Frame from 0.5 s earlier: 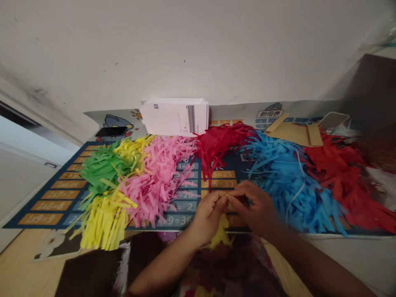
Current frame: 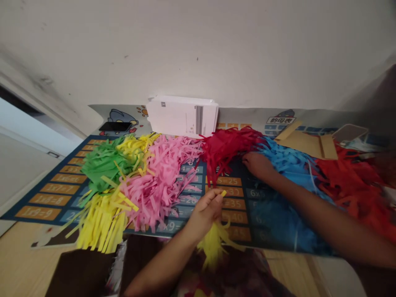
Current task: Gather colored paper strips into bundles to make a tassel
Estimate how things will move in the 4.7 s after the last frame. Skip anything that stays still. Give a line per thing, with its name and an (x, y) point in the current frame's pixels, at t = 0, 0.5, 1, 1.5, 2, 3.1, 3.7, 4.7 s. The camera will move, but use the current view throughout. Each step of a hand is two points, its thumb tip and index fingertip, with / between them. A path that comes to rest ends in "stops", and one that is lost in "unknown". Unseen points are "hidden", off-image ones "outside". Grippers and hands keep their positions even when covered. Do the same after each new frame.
yellow paper tassel: (215, 237) (210, 247) (220, 252) (219, 237) (223, 238) (233, 229) (225, 234) (218, 244)
white string: (311, 177) (311, 177) (311, 177) (311, 177) (311, 177) (311, 177) (309, 199) (237, 213)
left hand: (224, 195)/(224, 196) (226, 206)/(226, 205) (236, 220)/(238, 218) (240, 225)/(239, 214) (235, 217)/(241, 219) (237, 210)/(237, 211) (237, 212)/(233, 216) (226, 209)/(217, 203)
right hand: (244, 161)/(243, 161) (244, 194)/(243, 194) (241, 217)/(242, 214) (241, 216)/(240, 214) (243, 215)/(242, 212) (269, 192)/(266, 186) (300, 147)/(298, 149) (241, 210)/(238, 215)

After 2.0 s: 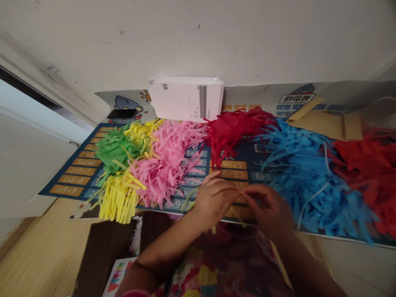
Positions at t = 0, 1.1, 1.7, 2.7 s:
yellow paper tassel: (223, 214) (233, 207) (225, 211) (217, 218)
white string: (325, 185) (325, 185) (315, 183) (237, 185)
left hand: (236, 196)/(242, 198) (238, 190)/(239, 191) (238, 191)/(233, 196) (226, 187)/(218, 183)
right hand: (245, 194)/(243, 192) (273, 173)/(271, 167) (316, 128)/(313, 130) (241, 189)/(239, 194)

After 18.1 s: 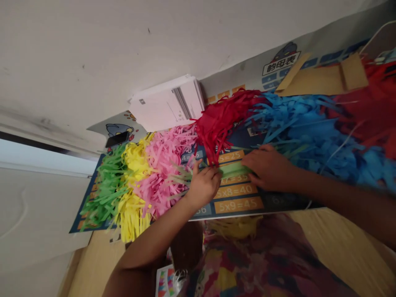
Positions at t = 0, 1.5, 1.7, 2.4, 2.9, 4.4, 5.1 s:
left hand: (221, 178)/(222, 177) (225, 177)/(220, 173) (222, 173)/(218, 175) (214, 179)/(211, 181) (214, 177)/(212, 182) (220, 176)/(218, 178) (229, 175)/(228, 174)
right hand: (247, 171)/(242, 169) (238, 167)/(243, 170) (233, 168)/(235, 169) (250, 169)/(253, 172) (250, 168)/(254, 171) (245, 168)/(247, 170) (232, 170)/(234, 176)

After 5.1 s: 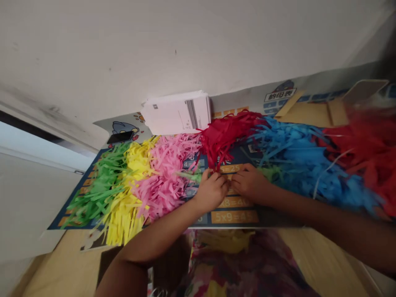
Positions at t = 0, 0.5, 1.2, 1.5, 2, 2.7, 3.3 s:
green fringed paper tassel: (230, 181) (253, 237) (234, 227) (223, 231) (230, 234) (234, 236) (241, 226)
left hand: (230, 186)/(228, 185) (231, 212)/(237, 211) (227, 198)/(227, 199) (218, 188)/(216, 190) (233, 204)/(235, 206) (252, 215)/(247, 213) (253, 201)/(252, 202)
right hand: (233, 181)/(234, 187) (235, 217)/(236, 217) (247, 168)/(245, 168) (253, 149)/(254, 154) (240, 202)/(242, 195) (253, 208)/(253, 212) (258, 203)/(256, 207)

